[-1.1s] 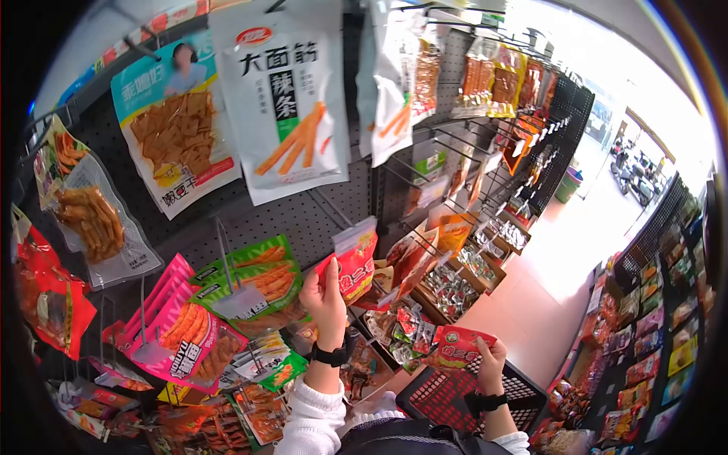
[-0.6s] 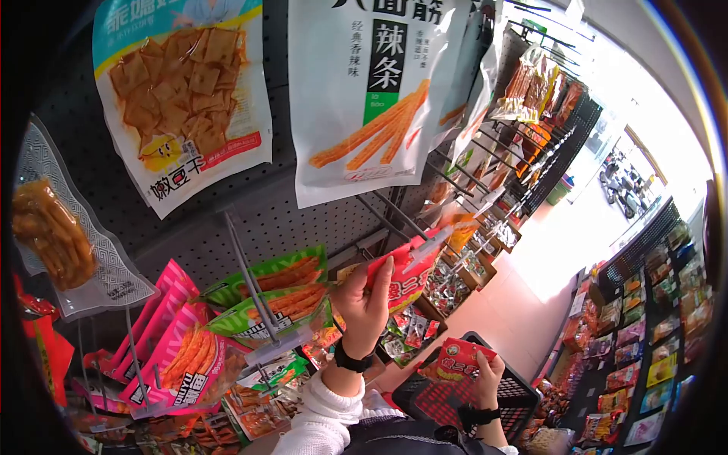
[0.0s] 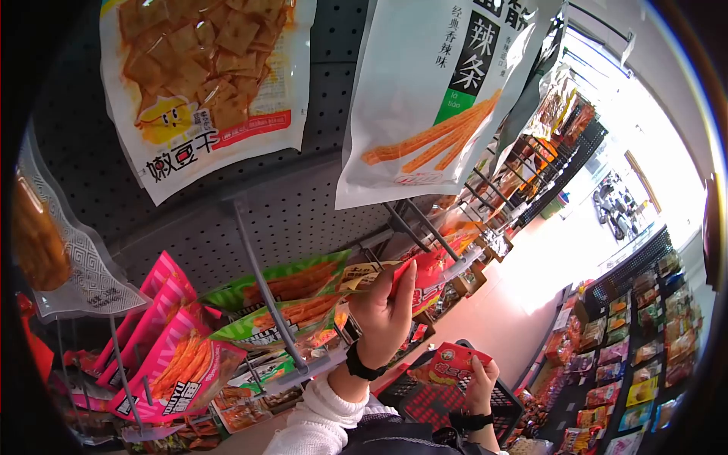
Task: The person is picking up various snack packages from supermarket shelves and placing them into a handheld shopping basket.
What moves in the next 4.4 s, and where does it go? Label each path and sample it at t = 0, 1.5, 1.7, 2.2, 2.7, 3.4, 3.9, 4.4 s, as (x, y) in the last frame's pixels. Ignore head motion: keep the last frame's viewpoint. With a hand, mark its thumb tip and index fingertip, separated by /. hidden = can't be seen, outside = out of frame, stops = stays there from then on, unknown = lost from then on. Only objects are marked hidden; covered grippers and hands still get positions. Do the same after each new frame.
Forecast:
red snack packet: (423, 282) (428, 288) (427, 288) (430, 281) (414, 271) (382, 234) stops
red snack packet: (450, 366) (454, 245) (450, 245) (444, 236) (434, 229) (454, 250) (470, 234) (473, 229)
left hand: (408, 268)/(406, 268) (406, 273)/(403, 268) (404, 275)/(400, 270) (405, 273)/(402, 263) (385, 263)/(378, 243) (416, 317)/(377, 287) (463, 248)/(448, 222) (462, 219)/(457, 216)
right hand: (476, 355)/(473, 353) (445, 256)/(438, 251) (442, 258)/(435, 251) (447, 248)/(435, 244) (429, 235)/(420, 226) (472, 227)/(463, 225) (486, 209)/(477, 207) (489, 204)/(481, 198)

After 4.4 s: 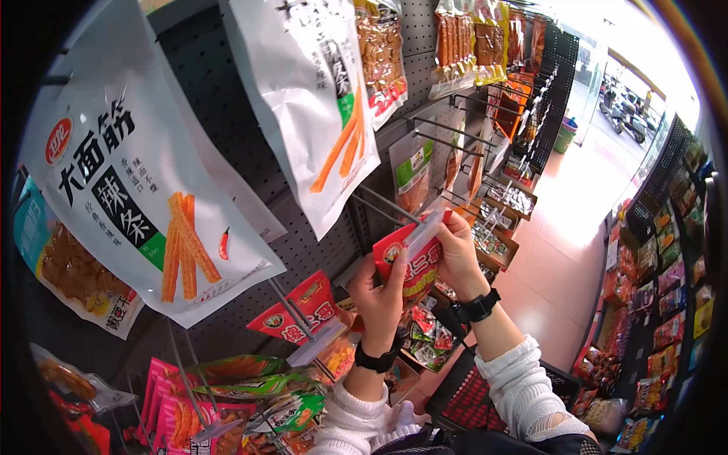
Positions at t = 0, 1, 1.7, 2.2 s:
red snack packet: (412, 262) (398, 256) (387, 235) (387, 235)
left hand: (398, 254)/(394, 251) (389, 245)/(388, 246) (424, 317)/(392, 294) (433, 423)/(429, 397)
right hand: (432, 218)/(423, 214) (422, 212)/(418, 207) (436, 287)/(446, 269) (473, 428)/(480, 422)

